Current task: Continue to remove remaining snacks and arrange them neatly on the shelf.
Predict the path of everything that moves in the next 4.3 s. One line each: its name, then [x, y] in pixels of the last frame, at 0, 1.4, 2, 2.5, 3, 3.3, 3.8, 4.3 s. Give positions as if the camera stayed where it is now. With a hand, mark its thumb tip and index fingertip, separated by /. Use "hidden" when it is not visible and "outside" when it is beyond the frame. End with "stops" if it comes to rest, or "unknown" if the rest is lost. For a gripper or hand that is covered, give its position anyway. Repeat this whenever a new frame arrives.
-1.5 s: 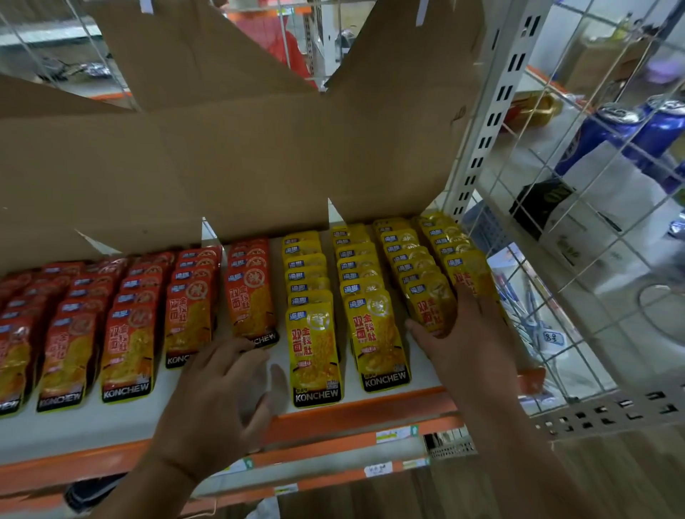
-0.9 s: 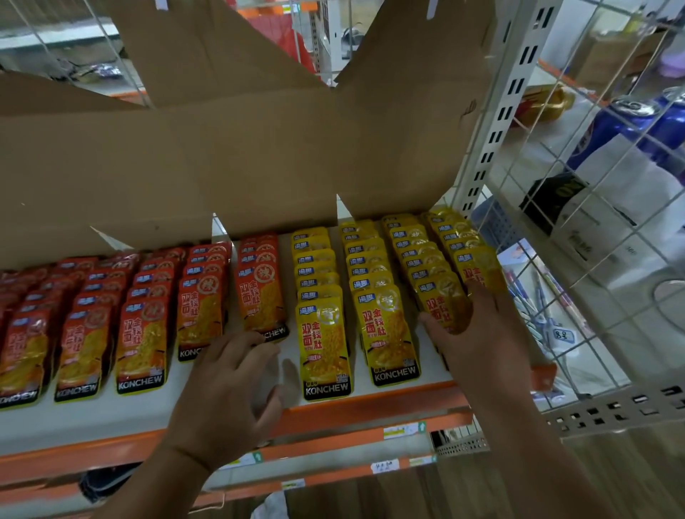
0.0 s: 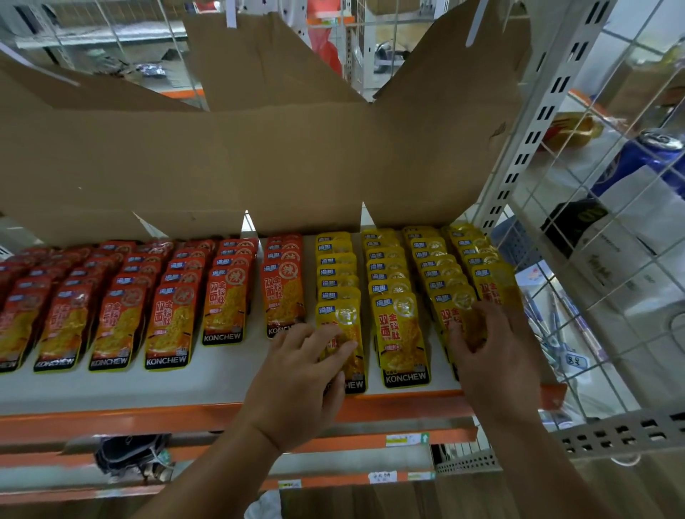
left hand: [337, 373]/[349, 342] outside unknown
right hand: [454, 324]/[475, 309] outside unknown

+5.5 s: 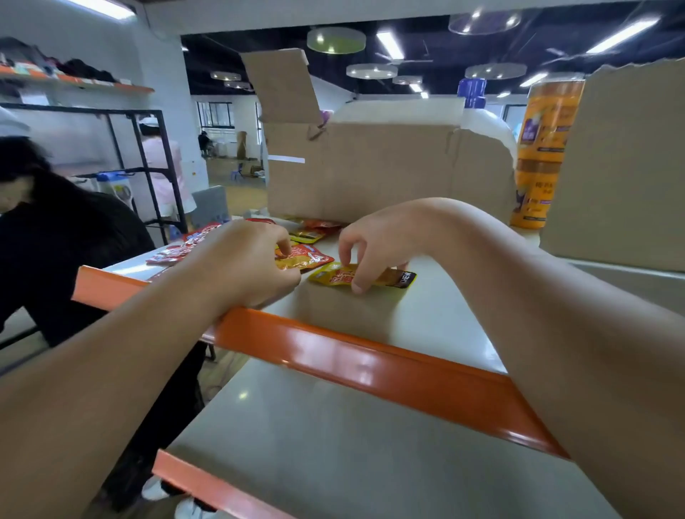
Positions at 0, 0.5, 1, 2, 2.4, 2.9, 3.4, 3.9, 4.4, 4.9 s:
red KONCHEW snack packet: [301, 257] [677, 281] hidden outside outside outside outside outside outside outside
yellow KONCHEW snack packet: [362, 277] outside hidden outside outside outside outside outside outside hidden
left hand: [299, 271]/[291, 253] [684, 317]/[630, 265] unknown
right hand: [352, 292]/[344, 266] outside unknown

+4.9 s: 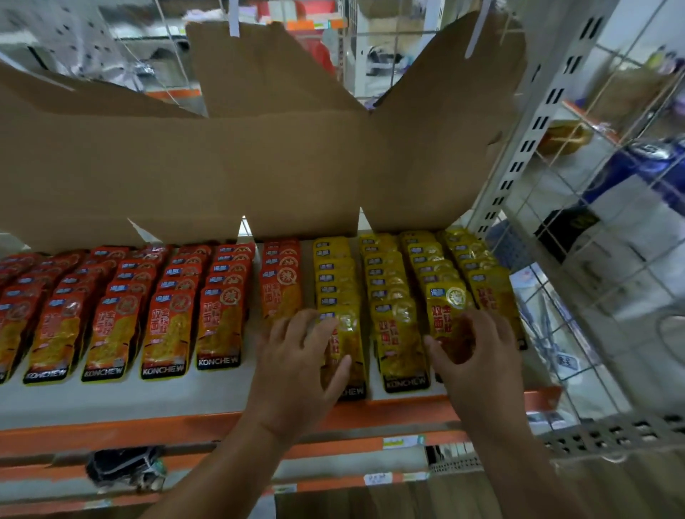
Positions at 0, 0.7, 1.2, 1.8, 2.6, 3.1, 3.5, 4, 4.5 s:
yellow KONCHEW snack packet: [452, 318] [506, 310] stops
left hand: [345, 357]/[331, 324] [344, 359]/[333, 330] [344, 360]/[333, 331] [348, 378]/[353, 355] [347, 385]/[353, 363] stops
right hand: [426, 339]/[456, 317] [485, 325]/[510, 308] [491, 327]/[506, 316] [476, 342]/[476, 329] [444, 343]/[467, 323] [444, 339]/[468, 319] [456, 353]/[455, 332] [452, 353]/[454, 333] [459, 354]/[453, 332]

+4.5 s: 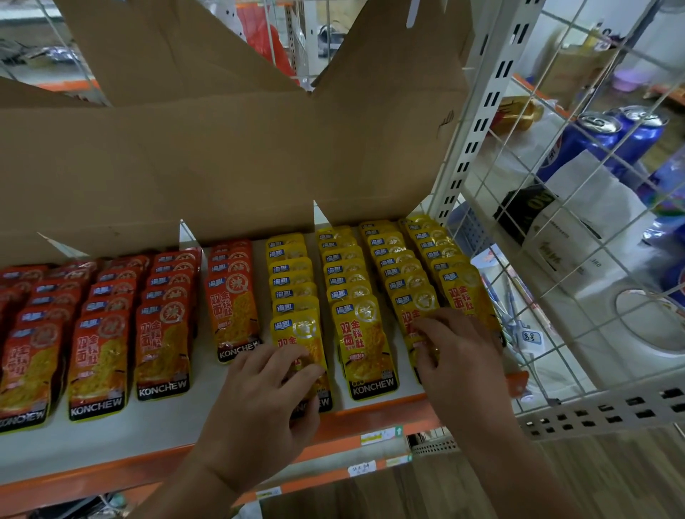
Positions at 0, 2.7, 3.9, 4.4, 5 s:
left hand: [310, 399]/[314, 373] [442, 376]/[434, 348] [441, 375]/[433, 354] stops
right hand: [426, 349]/[419, 327] [406, 250]/[396, 254] [403, 246]/[399, 249] [414, 236]/[403, 240] [416, 254]/[404, 260]

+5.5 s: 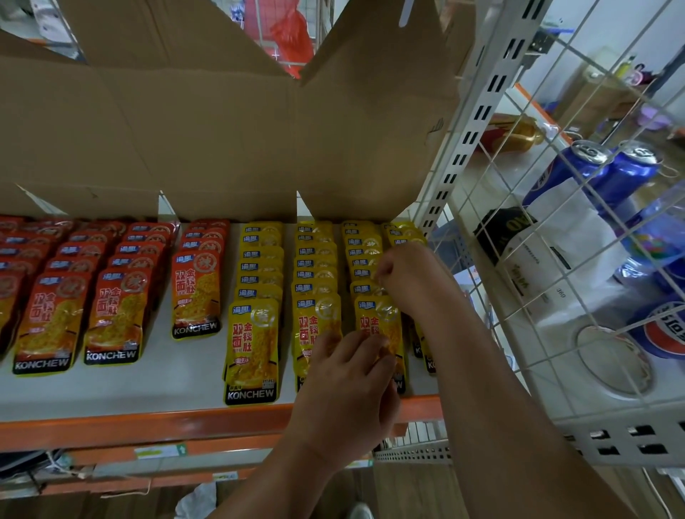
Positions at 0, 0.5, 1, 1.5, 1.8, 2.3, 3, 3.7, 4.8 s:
left hand: [387, 383]/[387, 366] [387, 380]/[388, 351] [385, 378]/[388, 346] [390, 382]/[387, 350] stops
right hand: [390, 278]/[382, 279] [395, 278]/[388, 281] [404, 263]/[387, 268] [371, 235]/[374, 238] [357, 249]/[369, 243] [359, 251]/[364, 242] [364, 249]/[362, 245] [367, 246]/[364, 243] [370, 246]/[361, 247]

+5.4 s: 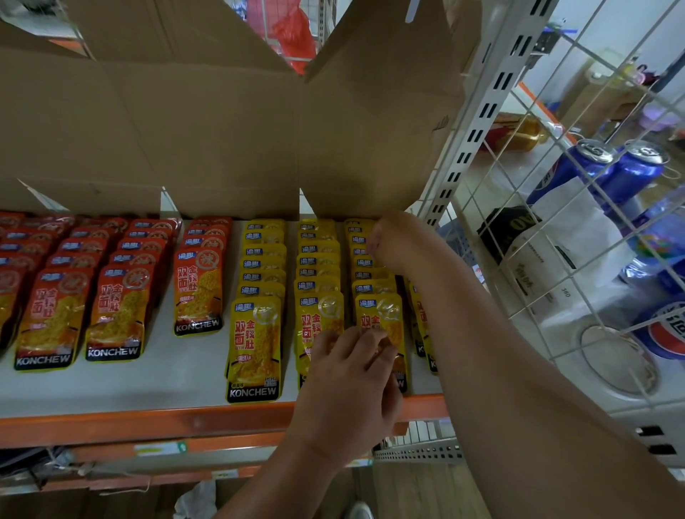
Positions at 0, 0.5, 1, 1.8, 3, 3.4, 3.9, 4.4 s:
left hand: [391, 379]/[388, 352] [390, 380]/[389, 353] [389, 380]/[388, 353] [389, 379]/[390, 352] [390, 379]/[391, 352] [338, 347]/[331, 307] outside unknown
right hand: [383, 247]/[379, 254] [382, 257]/[382, 261] [374, 272]/[374, 275] [382, 282]/[380, 273] [397, 258]/[380, 266] [358, 255]/[351, 255] outside unknown

